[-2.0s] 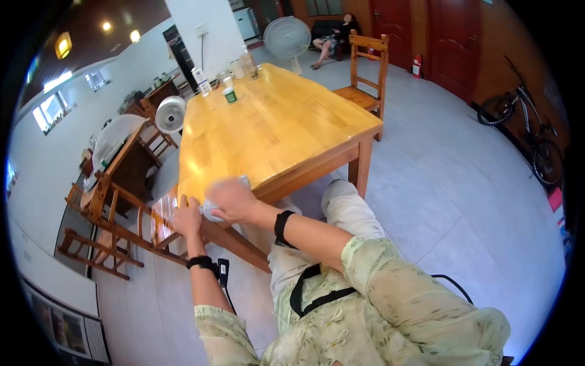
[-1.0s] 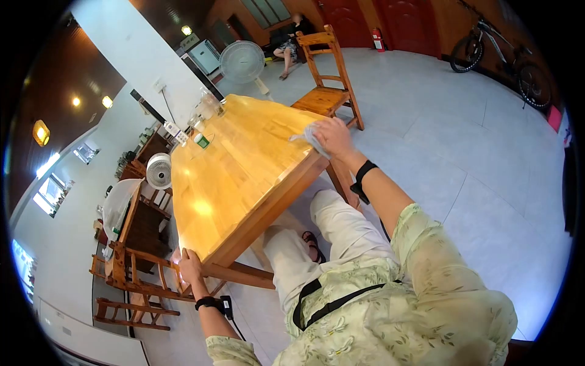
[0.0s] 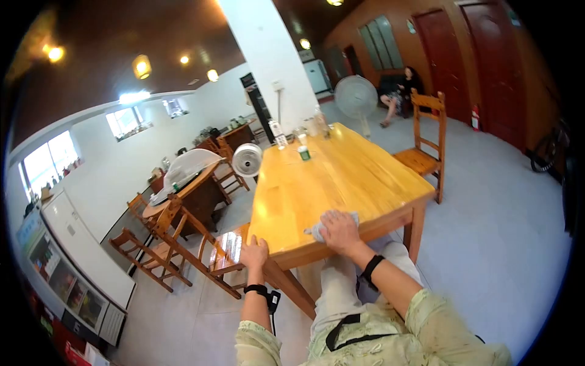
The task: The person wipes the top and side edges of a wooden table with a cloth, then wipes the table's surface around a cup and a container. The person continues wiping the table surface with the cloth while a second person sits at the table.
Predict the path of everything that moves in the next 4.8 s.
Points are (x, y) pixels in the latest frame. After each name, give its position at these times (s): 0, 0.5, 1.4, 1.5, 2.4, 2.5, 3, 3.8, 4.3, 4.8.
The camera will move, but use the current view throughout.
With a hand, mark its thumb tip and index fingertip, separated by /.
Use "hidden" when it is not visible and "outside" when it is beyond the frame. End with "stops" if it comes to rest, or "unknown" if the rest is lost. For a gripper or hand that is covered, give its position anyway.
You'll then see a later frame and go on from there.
light grey cloth: (327, 229) (313, 235) (416, 193) (416, 192) (334, 229) (324, 233) (356, 223) (402, 196) (316, 235) (327, 234)
left hand: (260, 238)/(252, 233) (261, 240)/(246, 230) (340, 268)/(340, 259) (340, 265)/(340, 259) (340, 276)/(342, 272) (344, 271)/(344, 269) (340, 266)/(338, 263) (326, 280)/(329, 274) (326, 232)/(322, 219) (334, 226)/(323, 213)
right hand: (322, 228)/(324, 216) (313, 247)/(305, 228) (417, 185)/(416, 178) (417, 184)/(417, 177) (333, 228)/(329, 216) (321, 233)/(318, 220) (357, 222)/(354, 207) (405, 194)/(406, 185) (319, 234)/(315, 224) (387, 189)/(389, 182)

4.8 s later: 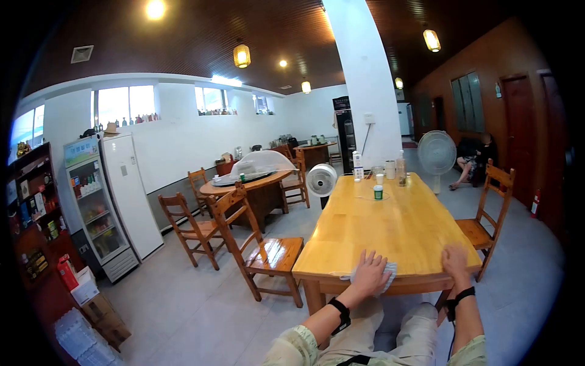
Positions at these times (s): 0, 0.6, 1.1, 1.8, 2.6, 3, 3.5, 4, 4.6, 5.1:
light grey cloth: (378, 274) (387, 271) (384, 272) (309, 267) (386, 273) (378, 271) (320, 273) (310, 267) (366, 276) (399, 275)
left hand: (388, 269)/(383, 254) (410, 274)/(399, 251) (392, 280)/(396, 255) (316, 265)/(309, 254) (402, 264)/(400, 252) (395, 279)/(399, 260) (334, 274)/(333, 259) (311, 263)/(299, 254) (388, 284)/(381, 267) (413, 281)/(426, 265)

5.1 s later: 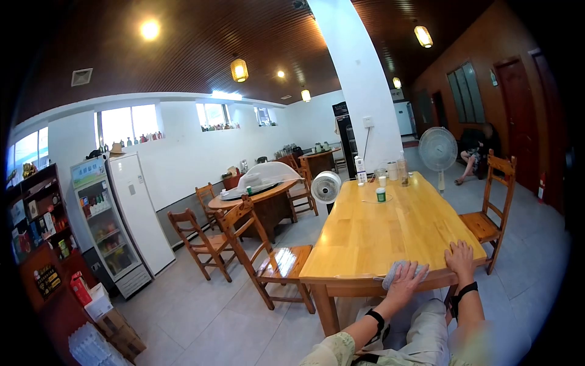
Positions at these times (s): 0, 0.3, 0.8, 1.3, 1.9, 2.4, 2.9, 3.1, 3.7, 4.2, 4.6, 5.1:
light grey cloth: (400, 274) (371, 276) (315, 276) (313, 277) (381, 270) (405, 268) (349, 262) (315, 260) (316, 264) (356, 261) (398, 265) (374, 272)
left hand: (415, 279)/(426, 261) (377, 282)/(391, 268) (319, 281)/(328, 267) (314, 278)/(314, 262) (399, 268)/(401, 254) (423, 271)/(422, 257) (366, 263)/(362, 250) (327, 265)/(325, 252) (321, 262)/(318, 252) (378, 266)/(377, 251) (413, 259)/(411, 247) (386, 280)/(388, 264)

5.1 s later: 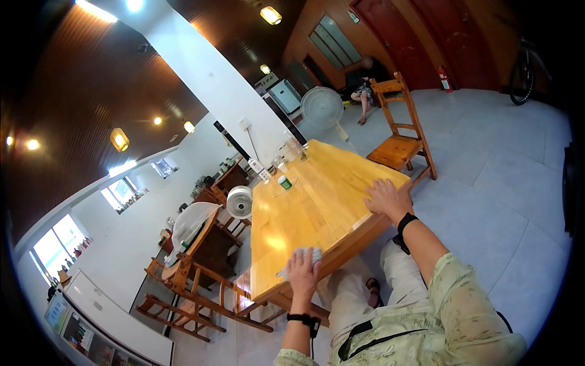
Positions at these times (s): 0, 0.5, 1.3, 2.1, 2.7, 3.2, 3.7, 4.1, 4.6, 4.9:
light grey cloth: (303, 262) (265, 285) (294, 275) (312, 250) (260, 272) (323, 237) (323, 249) (271, 284) (266, 298) (297, 282)
left hand: (319, 261)/(311, 247) (273, 285)/(264, 276) (315, 268)/(294, 259) (321, 249)/(313, 236) (269, 267)/(259, 263) (337, 233)/(328, 222) (324, 259)/(328, 241) (273, 291)/(268, 275) (278, 288)/(261, 289) (309, 268)/(311, 270)

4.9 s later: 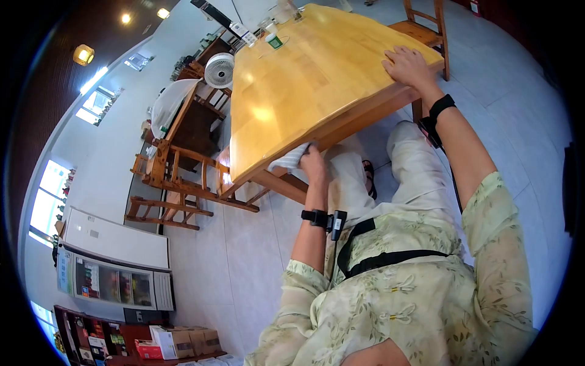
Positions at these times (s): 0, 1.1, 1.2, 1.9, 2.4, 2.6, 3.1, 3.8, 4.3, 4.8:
light grey cloth: (290, 158) (289, 164) (280, 171) (257, 181) (296, 157) (331, 138) (334, 132) (370, 116) (424, 89) (430, 87)
left hand: (307, 140)/(308, 143) (297, 167)/(298, 163) (286, 173)/(287, 168) (251, 177)/(250, 168) (289, 150)/(292, 143) (318, 133)/(325, 128) (333, 130)/(338, 132) (260, 147)/(254, 136) (243, 149)/(229, 145) (243, 147)/(234, 147)
right hand: (386, 57)/(390, 52) (387, 58)/(387, 49) (387, 58)/(388, 49) (391, 59)/(392, 52) (387, 60)/(386, 52) (391, 84)/(382, 72) (345, 147)/(344, 141) (370, 104)/(372, 103) (428, 75)/(429, 75) (419, 87)/(423, 83)

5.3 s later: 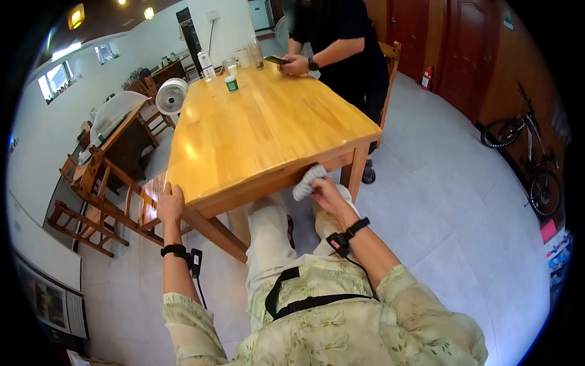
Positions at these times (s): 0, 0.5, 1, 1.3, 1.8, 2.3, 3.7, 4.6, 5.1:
light grey cloth: (309, 182) (350, 114) (332, 125) (271, 145) (231, 166) (352, 122) (212, 185) (352, 122) (274, 125)
left hand: (176, 183)/(169, 181) (174, 185)/(167, 181) (176, 185)/(166, 181) (177, 185)/(167, 182) (177, 185)/(167, 181) (177, 185)/(167, 180) (189, 180)/(175, 175) (182, 179)/(165, 180) (180, 179)/(164, 178)
right hand: (311, 183)/(307, 175) (360, 123)/(354, 118) (320, 127)/(329, 113) (255, 152)/(263, 133) (223, 176)/(224, 153) (345, 125)/(353, 111) (209, 193)/(206, 172) (346, 121)/(352, 110) (245, 146)/(248, 131)

